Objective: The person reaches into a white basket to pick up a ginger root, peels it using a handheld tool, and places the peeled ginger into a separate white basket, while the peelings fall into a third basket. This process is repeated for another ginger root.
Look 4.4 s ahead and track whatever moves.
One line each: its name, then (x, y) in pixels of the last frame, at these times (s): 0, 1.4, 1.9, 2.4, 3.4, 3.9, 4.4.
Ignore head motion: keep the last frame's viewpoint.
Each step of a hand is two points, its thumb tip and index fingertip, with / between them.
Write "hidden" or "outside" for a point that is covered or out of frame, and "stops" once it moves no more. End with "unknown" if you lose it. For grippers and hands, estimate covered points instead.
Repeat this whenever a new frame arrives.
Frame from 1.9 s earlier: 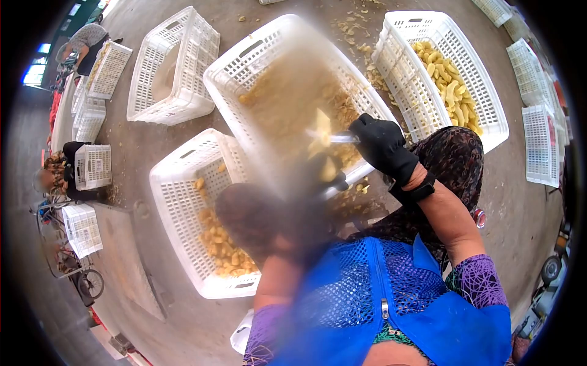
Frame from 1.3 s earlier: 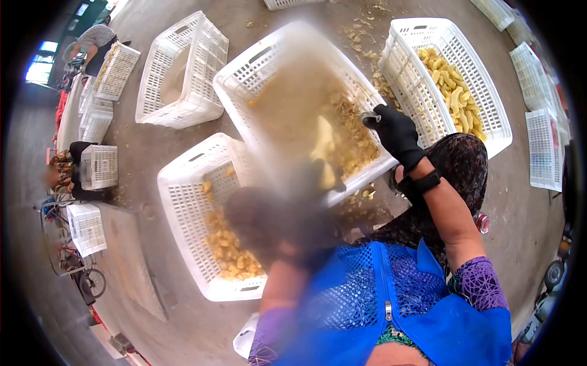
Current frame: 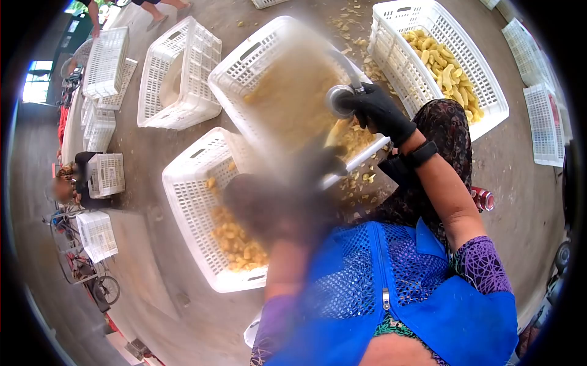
pale yellow ginger root: (336, 135) (313, 112) (314, 122) (310, 120) (316, 118) (315, 120) (327, 128)
curved peeling knife with round metal attachment: (354, 86) (333, 132) (335, 130) (354, 103) (350, 96) (349, 92) (356, 82)
left hand: (333, 154)/(326, 134) (326, 156)/(318, 138) (323, 158)/(314, 141) (306, 154)/(295, 139) (321, 144)/(304, 131) (320, 143)/(308, 126) (332, 144)/(327, 133)
right hand: (342, 100)/(350, 106) (347, 122)/(346, 120) (349, 126)/(348, 124) (343, 114)/(347, 116) (341, 107)/(347, 115) (339, 105)/(341, 108) (346, 95)/(342, 97)

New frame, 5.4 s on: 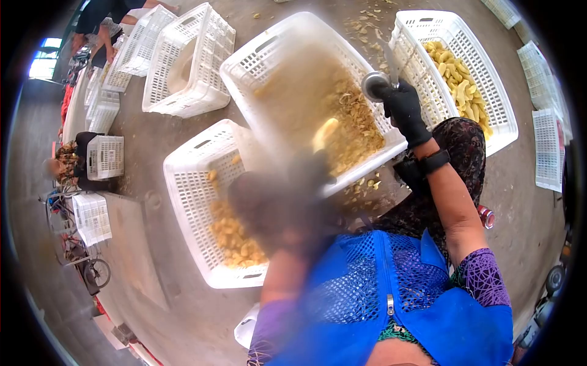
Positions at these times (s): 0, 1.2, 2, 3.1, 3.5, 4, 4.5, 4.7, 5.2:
pale yellow ginger root: (323, 136) (328, 127) (329, 122) (330, 121) (320, 126) (331, 120) (330, 124) (334, 122) (340, 124)
curved peeling knife with round metal attachment: (389, 80) (371, 95) (372, 99) (348, 132) (364, 113) (371, 126) (369, 130) (365, 132) (362, 137)
left hand: (305, 166)/(302, 158) (337, 166)/(335, 159) (339, 172)/(336, 163) (338, 169)/(335, 161) (314, 168)/(310, 159) (346, 160)/(342, 149) (352, 152)/(347, 142) (356, 151)/(350, 142) (354, 145)/(351, 138)
right hand: (373, 86)/(375, 84) (359, 105)/(360, 103) (362, 107)/(356, 103) (363, 127)/(363, 126) (375, 111)/(376, 111) (363, 136)/(361, 138) (366, 145)/(363, 145) (362, 146)/(358, 145) (353, 151)/(355, 150)

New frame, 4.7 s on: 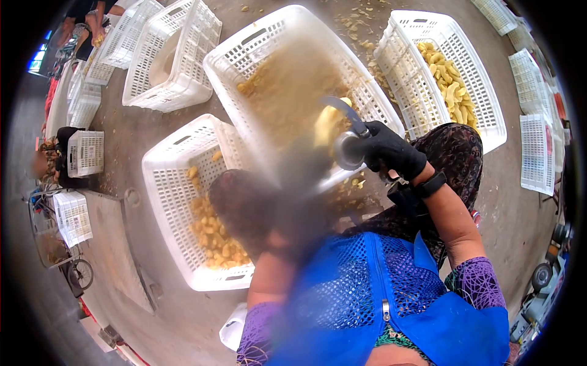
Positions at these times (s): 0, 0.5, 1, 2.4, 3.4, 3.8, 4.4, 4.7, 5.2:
pale yellow ginger root: (327, 122) (334, 124) (327, 126) (331, 128) (321, 126) (325, 138) (311, 119) (332, 120) (315, 124)
curved peeling knife with round metal attachment: (358, 133) (354, 138) (355, 124) (346, 139) (345, 137) (345, 143) (366, 112) (358, 107) (378, 92)
left hand: (350, 154)/(344, 144) (348, 147)/(345, 139) (331, 157)/(330, 150) (341, 154)/(334, 142) (314, 144)/(318, 144) (309, 145)/(320, 152) (309, 165)/(309, 147) (329, 160)/(329, 146) (319, 169)/(320, 156)
right hand: (354, 147)/(350, 146) (346, 153)/(346, 151) (353, 147)/(350, 144) (349, 149)/(341, 144) (339, 153)/(342, 155) (338, 159)/(341, 158) (352, 130)/(353, 126) (342, 114)/(342, 110) (365, 98)/(360, 90)

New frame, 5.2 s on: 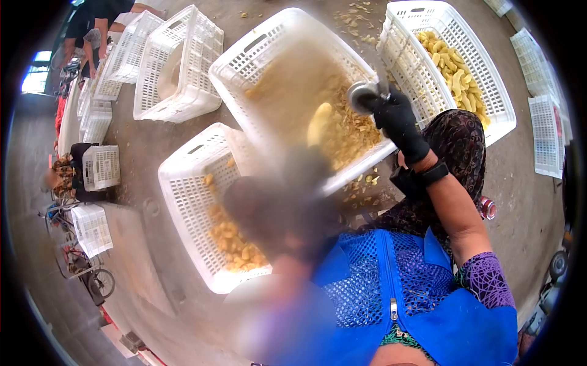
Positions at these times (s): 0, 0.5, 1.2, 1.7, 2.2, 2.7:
pale yellow ginger root: (317, 126) (332, 124) (351, 144) (326, 139) (329, 141) (316, 135)
curved peeling knife with round metal attachment: (379, 89) (375, 92) (380, 89) (349, 134) (344, 131) (360, 113)
left hand: (324, 170)/(324, 157) (337, 164)/(338, 154) (343, 167)/(347, 160) (320, 146)/(329, 139) (321, 147)/(331, 143) (321, 154)/(330, 151)
right hand: (366, 95)/(361, 89) (363, 99)/(361, 96) (363, 102)/(365, 107) (354, 133)/(362, 130) (361, 121)/(361, 121) (350, 121)/(350, 109)

